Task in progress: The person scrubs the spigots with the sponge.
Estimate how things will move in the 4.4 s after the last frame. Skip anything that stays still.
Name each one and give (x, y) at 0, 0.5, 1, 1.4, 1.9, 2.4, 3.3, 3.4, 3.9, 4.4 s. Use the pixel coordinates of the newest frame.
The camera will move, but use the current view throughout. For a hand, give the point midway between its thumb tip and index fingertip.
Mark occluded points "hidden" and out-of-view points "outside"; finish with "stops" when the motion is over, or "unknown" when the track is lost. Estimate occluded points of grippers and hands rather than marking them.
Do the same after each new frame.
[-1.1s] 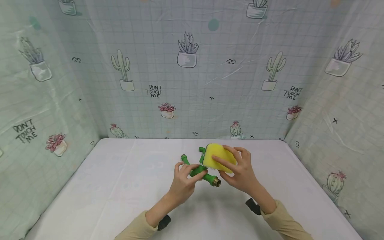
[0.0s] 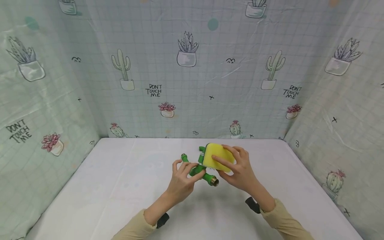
yellow sponge: (218, 157) (215, 155) (220, 157) (221, 159) (218, 157) (210, 155) (222, 157) (222, 156) (224, 160) (219, 165)
right hand: (214, 165) (211, 162) (218, 165) (218, 166) (213, 162) (208, 159) (219, 159) (219, 158) (220, 162) (216, 168)

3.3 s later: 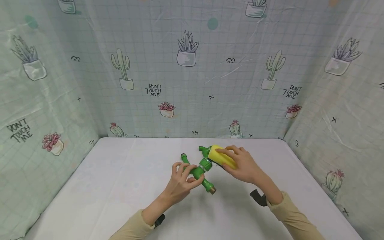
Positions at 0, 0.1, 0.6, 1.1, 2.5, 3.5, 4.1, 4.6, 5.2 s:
yellow sponge: (221, 157) (222, 156) (224, 160) (219, 165) (228, 170) (234, 172) (232, 172) (229, 171) (228, 171)
green spigot with round knob: (199, 175) (199, 173) (197, 172) (197, 169) (164, 162) (156, 165) stops
left hand: (199, 176) (198, 176) (196, 174) (196, 172) (160, 166) (154, 167) (156, 167) (166, 163) (184, 164)
right hand: (219, 159) (219, 158) (220, 162) (216, 168) (224, 174) (230, 175) (228, 174) (225, 174) (224, 175)

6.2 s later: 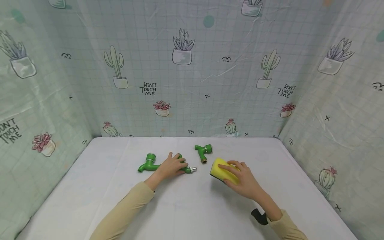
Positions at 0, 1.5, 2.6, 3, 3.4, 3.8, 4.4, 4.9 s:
yellow sponge: (224, 171) (217, 170) (214, 166) (212, 165) (217, 166) (216, 166) (213, 168) (212, 172)
green spigot with silver nozzle: (184, 166) (191, 167) (191, 172) (192, 172) (193, 171) stops
left hand: (185, 170) (193, 170) (196, 175) (197, 175) (196, 174) (196, 171) stops
right hand: (220, 174) (214, 174) (210, 171) (208, 171) (212, 172) (211, 173) (208, 175) (207, 179)

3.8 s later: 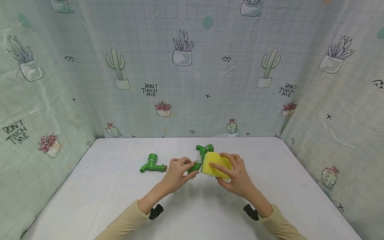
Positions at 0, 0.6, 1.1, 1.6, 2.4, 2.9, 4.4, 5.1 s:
yellow sponge: (217, 165) (213, 167) (212, 171) (211, 172) (216, 170) (219, 167) (219, 162) (227, 161)
left hand: (196, 170) (196, 171) (196, 168) (195, 167) (192, 165) (192, 167) (189, 166) (189, 167)
right hand: (212, 172) (208, 174) (208, 178) (207, 180) (211, 175) (214, 172) (215, 168) (223, 164)

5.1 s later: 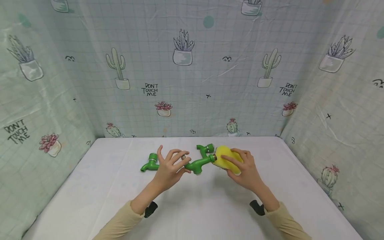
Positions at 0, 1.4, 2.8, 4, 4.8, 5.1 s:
yellow sponge: (227, 160) (208, 170) (217, 167) (221, 167) (216, 171) (218, 170)
green spigot with silver nozzle: (197, 165) (191, 165) (195, 166) (196, 168) (197, 172) (197, 172)
left hand: (189, 167) (192, 166) (190, 167) (189, 169) (193, 173) (193, 174)
right hand: (224, 164) (205, 178) (212, 175) (218, 176) stops

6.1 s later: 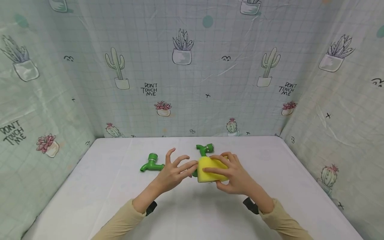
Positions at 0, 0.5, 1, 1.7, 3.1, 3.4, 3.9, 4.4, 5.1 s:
yellow sponge: (212, 169) (210, 172) (214, 170) (219, 168) (228, 164) (227, 163) (225, 166) (223, 169) (217, 171)
left hand: (193, 170) (193, 167) (193, 169) (191, 170) (188, 165) (187, 167) (191, 172) (196, 180) (199, 180)
right hand: (210, 176) (206, 179) (211, 177) (214, 172) (225, 169) (225, 168) (222, 172) (220, 174) (213, 177)

